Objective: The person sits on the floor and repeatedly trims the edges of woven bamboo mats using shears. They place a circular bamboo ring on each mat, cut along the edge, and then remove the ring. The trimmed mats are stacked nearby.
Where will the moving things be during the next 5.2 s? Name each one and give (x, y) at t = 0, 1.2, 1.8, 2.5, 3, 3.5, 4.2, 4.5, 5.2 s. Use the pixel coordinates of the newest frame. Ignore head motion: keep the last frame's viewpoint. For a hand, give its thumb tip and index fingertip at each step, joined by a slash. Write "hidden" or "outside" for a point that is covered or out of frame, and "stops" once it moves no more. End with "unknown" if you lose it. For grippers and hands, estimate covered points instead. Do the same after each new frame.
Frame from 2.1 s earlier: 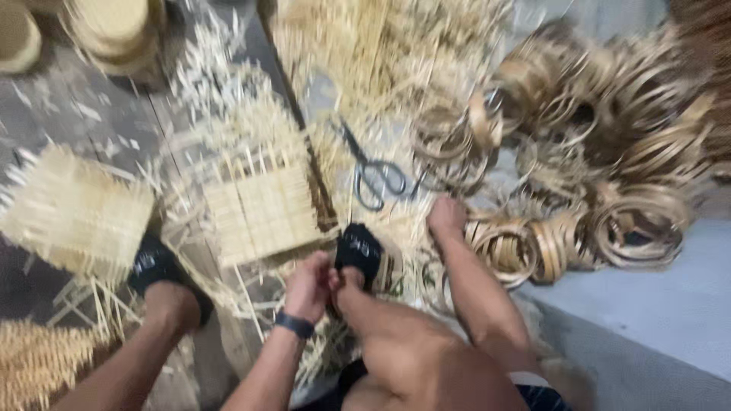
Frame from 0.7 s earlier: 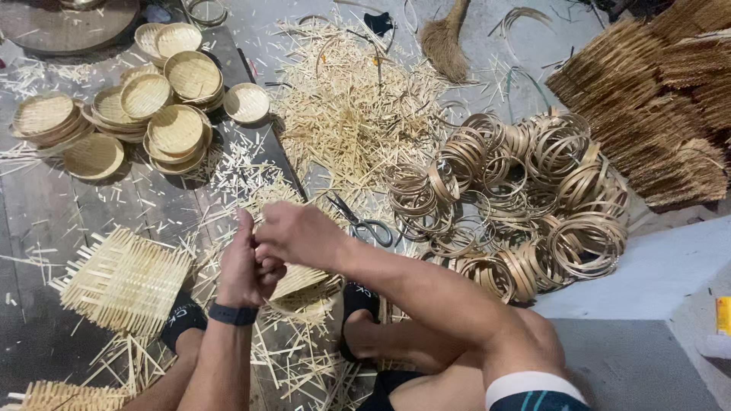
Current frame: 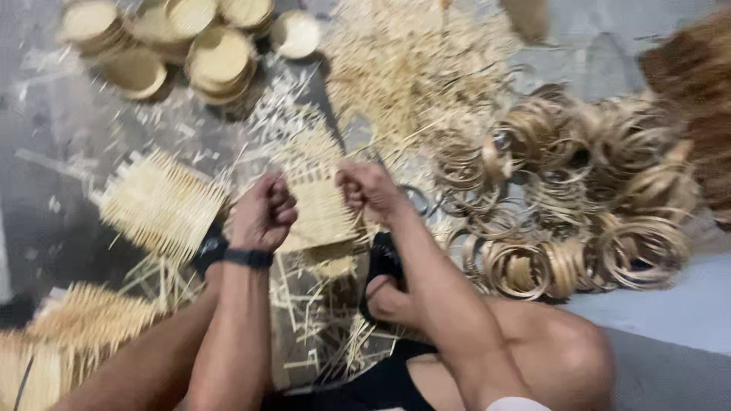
thin bamboo ring: (318, 180) (313, 214) (315, 217) (318, 214) (318, 215) (320, 218) (317, 202) (319, 202) (306, 202)
left hand: (274, 170)/(272, 190) (284, 216)/(279, 212) (288, 221)/(283, 216) (305, 193)/(306, 185) (309, 190)/(310, 189) (307, 187)/(308, 185) (301, 172)/(305, 169) (300, 165)/(301, 172) (276, 172)/(278, 184)
right hand: (343, 166)/(341, 184) (336, 204)/(340, 201) (336, 204)/(338, 201) (323, 228)/(329, 185) (317, 251)/(324, 200) (319, 241)/(319, 254) (323, 227)/(322, 240) (334, 179)/(343, 184) (283, 178)/(298, 183)

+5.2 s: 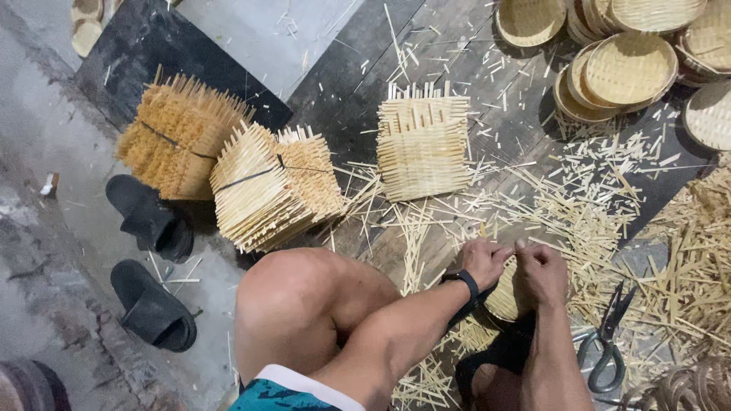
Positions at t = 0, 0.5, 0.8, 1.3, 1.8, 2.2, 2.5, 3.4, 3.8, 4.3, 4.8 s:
metal shears: (603, 339) (603, 339) (603, 339) (602, 350) (581, 376) (556, 352) (561, 355) (551, 347) (549, 341) (548, 340) (554, 350)
woven bamboo mat: (509, 288) (521, 290) (555, 290) hidden hidden hidden hidden hidden hidden hidden hidden
round wooden mold with block handle: hidden hidden (553, 292) (517, 295) (519, 314) (516, 319) (515, 321) (508, 309) stops
left hand: (526, 242)/(512, 247) (546, 270)/(540, 244) (543, 302)/(572, 294) (520, 318)/(529, 275) (500, 321)/(541, 306) (504, 339)/(526, 299) (494, 337)/(536, 305) (491, 323)/(527, 314) (499, 338)/(525, 325) (487, 332)/(516, 321) (488, 321)/(524, 295)
right hand: (518, 241)/(521, 255) (637, 296)/(640, 291) (676, 408)/(686, 406) (567, 361)/(604, 364) (547, 381)/(561, 394) (549, 365)/(573, 370) (551, 367)/(576, 370) (542, 364)/(573, 366) (544, 361)/(573, 367) (542, 363)/(560, 369) (557, 372)/(563, 376)

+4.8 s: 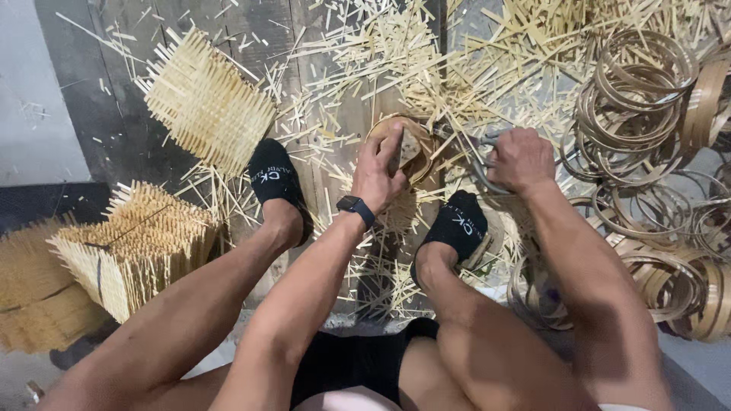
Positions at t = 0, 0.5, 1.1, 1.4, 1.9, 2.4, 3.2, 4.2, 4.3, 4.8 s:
metal shears: (468, 144) (506, 128) stops
woven bamboo mat: (209, 102) (209, 102) (209, 102) (209, 102) (209, 102) (209, 102) (209, 102) (183, 75) (251, 72) (396, 149)
round wooden mold with block handle: (401, 148) (404, 156) (410, 173) (412, 170) (410, 158) (425, 173) (418, 160) (397, 145) (396, 146) hidden
left hand: (397, 173)/(398, 125) (399, 179)/(410, 136) (408, 142)/(403, 132) (400, 135)/(396, 134) (392, 170)/(395, 174) (413, 148)/(412, 142) (363, 101)/(364, 90) (231, 91)/(224, 83) (294, 117)/(292, 108) (367, 156)/(347, 142)
right hand: (493, 157)/(502, 155) (500, 151)/(527, 155) (435, 161)/(438, 157) (439, 166)/(438, 170) (430, 170)/(434, 181) (414, 187)/(427, 175) (440, 173)/(435, 156) (433, 144)/(430, 141) (445, 137)/(437, 137) (426, 150)/(434, 140)

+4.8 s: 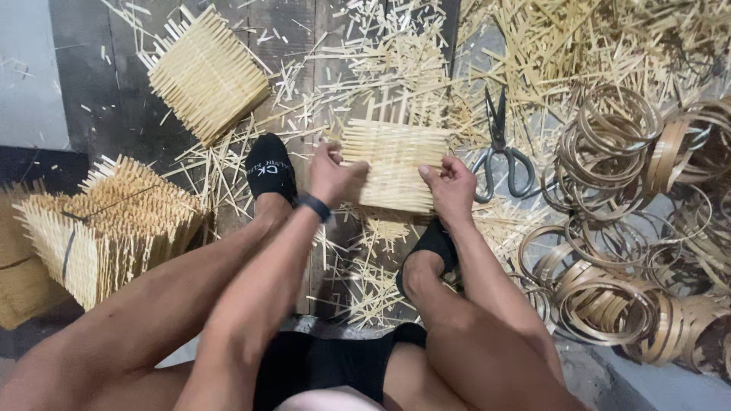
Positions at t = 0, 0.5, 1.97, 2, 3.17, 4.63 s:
left hand: (366, 166)/(349, 151) (352, 172)/(340, 157) (258, 149)/(263, 134) (263, 155)/(269, 137) (389, 187)/(390, 163) (332, 126)/(316, 87)
right hand: (422, 168)/(430, 160) (425, 174)/(442, 162) (619, 184)/(621, 184) (616, 184)/(611, 186) (470, 363)/(462, 358) outside

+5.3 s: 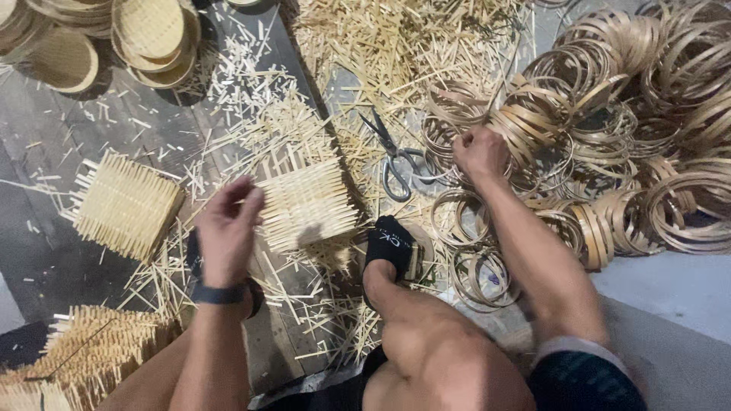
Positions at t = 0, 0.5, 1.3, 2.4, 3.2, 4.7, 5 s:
thin bamboo ring: (498, 100) (315, 204) (305, 223) (313, 193) (314, 194) (325, 201) (320, 201)
left hand: (261, 191)/(255, 178) (272, 160)/(288, 152) (219, 142)/(259, 178) (275, 192)/(273, 188) (283, 201)/(276, 197) (308, 168)/(307, 169) (309, 165)/(309, 171)
right hand: (460, 133)/(462, 133) (320, 222)/(316, 192) (252, 179)/(262, 162) (335, 175)/(339, 169) (340, 179)/(343, 173) (323, 230)/(330, 250) (328, 173)/(335, 177)

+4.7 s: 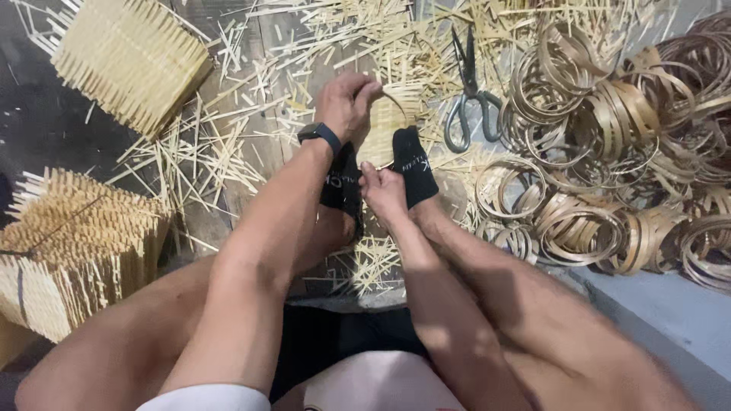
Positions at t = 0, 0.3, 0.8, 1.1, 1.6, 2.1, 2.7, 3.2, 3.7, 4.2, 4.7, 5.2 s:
metal shears: (471, 92) (471, 92) (471, 92) (471, 92) (471, 92) (467, 88) (470, 125) (428, 129) (422, 113) (430, 115) (425, 113) (418, 112)
left hand: (375, 86)/(371, 86) (374, 81)/(369, 87) (374, 74)/(351, 68) (338, 95)/(332, 96) (373, 96)/(354, 74) (350, 166)/(350, 156) (384, 145)/(387, 105) (384, 146)/(357, 106) (384, 144)/(371, 104) (370, 151)/(374, 105) (384, 144)/(382, 112) (379, 143)/(373, 98)
right hand: (362, 162)/(362, 184) (397, 101)/(400, 108) (408, 71)/(413, 85) (341, 83)/(360, 89) (474, 45)/(479, 45) (456, 132)/(468, 114) (455, 155)/(462, 143) (435, 151)/(460, 130) (444, 127)/(460, 120) (445, 125)/(455, 112) (442, 130)/(457, 110) (442, 131)/(454, 111)

